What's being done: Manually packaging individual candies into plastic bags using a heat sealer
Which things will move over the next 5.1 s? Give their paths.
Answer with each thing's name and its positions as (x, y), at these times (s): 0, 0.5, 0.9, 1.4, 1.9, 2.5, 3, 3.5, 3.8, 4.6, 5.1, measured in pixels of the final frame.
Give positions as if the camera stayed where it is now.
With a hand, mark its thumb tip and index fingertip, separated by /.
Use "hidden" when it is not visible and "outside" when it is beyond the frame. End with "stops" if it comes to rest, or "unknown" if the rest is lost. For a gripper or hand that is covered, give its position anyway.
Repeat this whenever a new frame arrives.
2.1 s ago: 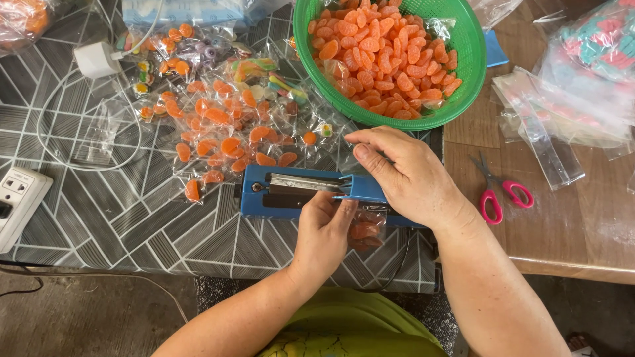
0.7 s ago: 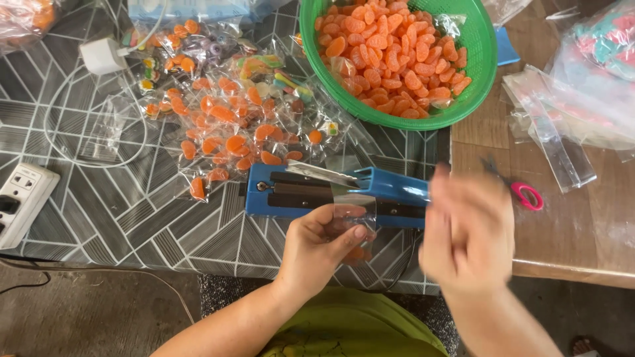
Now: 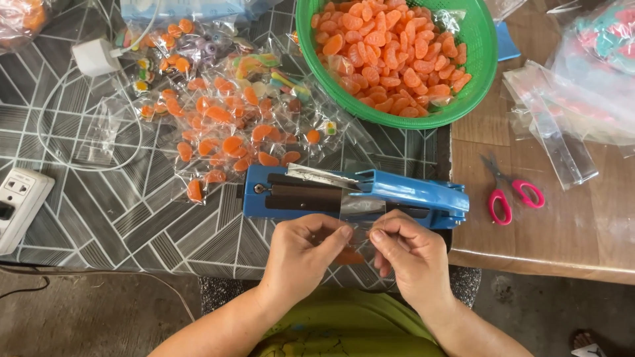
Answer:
clear plastic sleeve with orange candies: (358, 231) (363, 229) (367, 224) (370, 226) (371, 227) (371, 225) (372, 227) (374, 224) (371, 224) (366, 225) (373, 224)
left hand: (349, 232)/(354, 237) (359, 240)/(362, 238) (366, 228)/(371, 231) (372, 228)/(374, 227) stops
right hand: (375, 236)/(370, 240) (386, 217)/(373, 216) (476, 198)/(459, 182) (352, 152)/(345, 128) (339, 159)/(337, 138) (340, 157)/(338, 144) (342, 155)/(340, 148) (433, 181)/(427, 157) (393, 234)/(386, 203) (386, 229)/(364, 196) (411, 232)/(399, 199)

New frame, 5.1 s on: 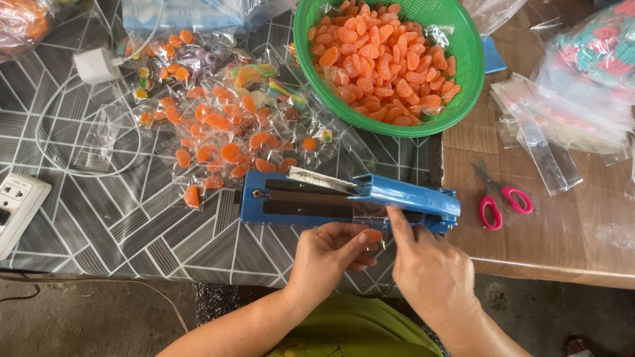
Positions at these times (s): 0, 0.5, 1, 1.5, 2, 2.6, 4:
clear plastic sleeve with orange candies: (369, 229) (372, 229) (374, 232) (357, 242) (347, 242) (339, 251) (342, 254)
left hand: (367, 235)/(373, 232) (371, 237)/(367, 220) (370, 253)/(367, 213) (351, 232)/(356, 230) (346, 241)/(342, 250) (352, 245)/(346, 247) (376, 252)/(366, 234)
right hand: (407, 237)/(394, 205) (401, 242)/(396, 228) (387, 237)/(369, 238) (365, 261)/(352, 260) (360, 256)/(356, 261) (384, 263)/(381, 243) (400, 231)/(378, 214)

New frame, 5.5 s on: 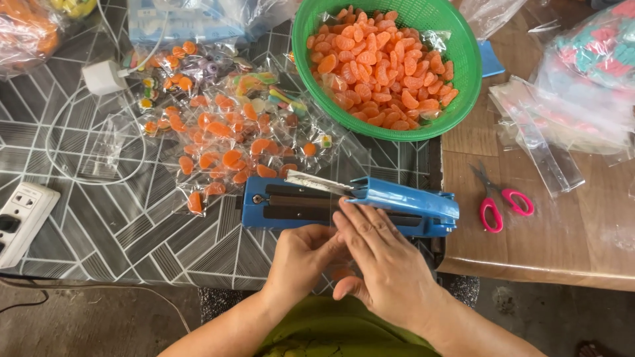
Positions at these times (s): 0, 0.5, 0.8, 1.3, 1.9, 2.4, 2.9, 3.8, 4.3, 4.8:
blue heat sealer: (348, 205) (348, 205) (348, 205) (348, 205) (348, 205) (348, 205) (348, 205) (345, 205) (342, 208) (332, 219)
clear plastic sleeve with orange candies: (340, 248) (349, 238) (356, 238) (360, 238) (352, 242) (352, 233) (358, 238) (358, 243) (356, 242) (347, 250)
orange jelly candy slice: hidden (349, 227) (356, 225) (360, 240) (351, 249) (351, 243) (356, 225) (358, 227) (356, 227) (345, 235)
left hand: (346, 236)/(349, 241) (350, 238)/(354, 246) (358, 236)/(360, 247) (354, 235)/(363, 239) (343, 237)/(355, 234) (357, 255)/(358, 241) (359, 233)/(360, 242) (360, 234)/(363, 236) (363, 246)/(366, 237) (344, 248)/(355, 250)
right hand: (330, 295)/(337, 216) (371, 300)/(369, 243) (379, 146)/(367, 125) (412, 151)/(407, 140) (370, 243)/(384, 217) (368, 223)/(362, 237) (385, 147)/(369, 145) (328, 161)/(327, 161) (327, 161)/(331, 168) (321, 166)/(328, 166)

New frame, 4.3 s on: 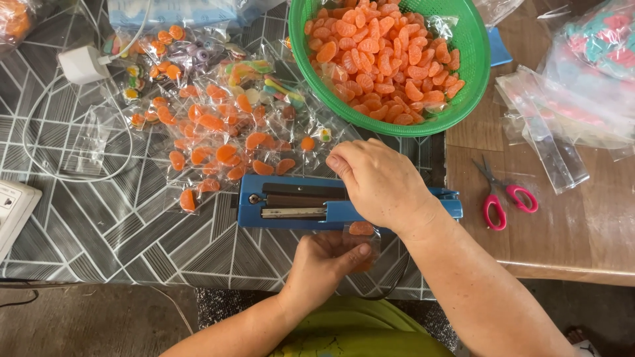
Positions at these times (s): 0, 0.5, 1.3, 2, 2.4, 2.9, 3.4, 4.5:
blue heat sealer: (346, 207) (336, 220) (341, 205) (346, 206) stops
clear plastic sleeve with orange candies: (361, 243) (351, 251) (342, 234) (339, 235) (340, 235) (340, 233) (353, 238) (361, 240)
orange jelly candy slice: (361, 228) (349, 235) (340, 244) (338, 242) (338, 242) (337, 239) (351, 226) (360, 225)
left hand: (369, 248)/(372, 238) (349, 249)/(360, 250) (339, 250)/(347, 246) (335, 248)/(344, 242) (335, 249)/(344, 243) (336, 245)/(344, 239) (349, 233)/(355, 234) (361, 229)/(365, 232)
right hand: (332, 160)/(336, 167) (326, 166)/(333, 165) (444, 249)/(474, 176) (435, 227)/(448, 187) (437, 233)/(456, 178) (439, 228)/(463, 184) (445, 231)/(440, 215) (335, 162)/(333, 160)

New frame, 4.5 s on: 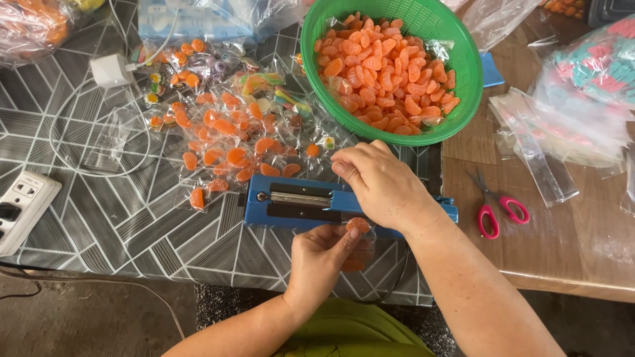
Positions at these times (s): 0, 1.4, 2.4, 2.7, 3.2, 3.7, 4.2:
left hand: (358, 230)/(362, 234) (368, 254)/(367, 242) (365, 236)/(368, 241) stops
right hand: (336, 165)/(334, 164) (335, 168)/(333, 165) (350, 160)/(343, 154) (406, 177)/(402, 153) (391, 244)/(376, 209) (404, 240)/(388, 213) (382, 241)/(363, 209)

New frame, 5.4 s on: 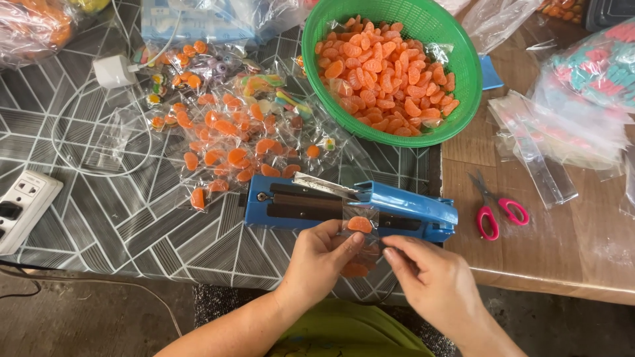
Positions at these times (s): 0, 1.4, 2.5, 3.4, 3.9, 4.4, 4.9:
orange jelly candy slice: (360, 225) (354, 234) stops
left hand: (361, 236)/(368, 229) (352, 243)/(360, 239) (357, 246)/(366, 243) stops
right hand: (387, 258)/(384, 240) (415, 163)/(411, 145) (330, 173)/(321, 144) (321, 170)/(315, 153) (325, 169)/(315, 156) (322, 170)/(317, 153) (384, 168)/(361, 140)

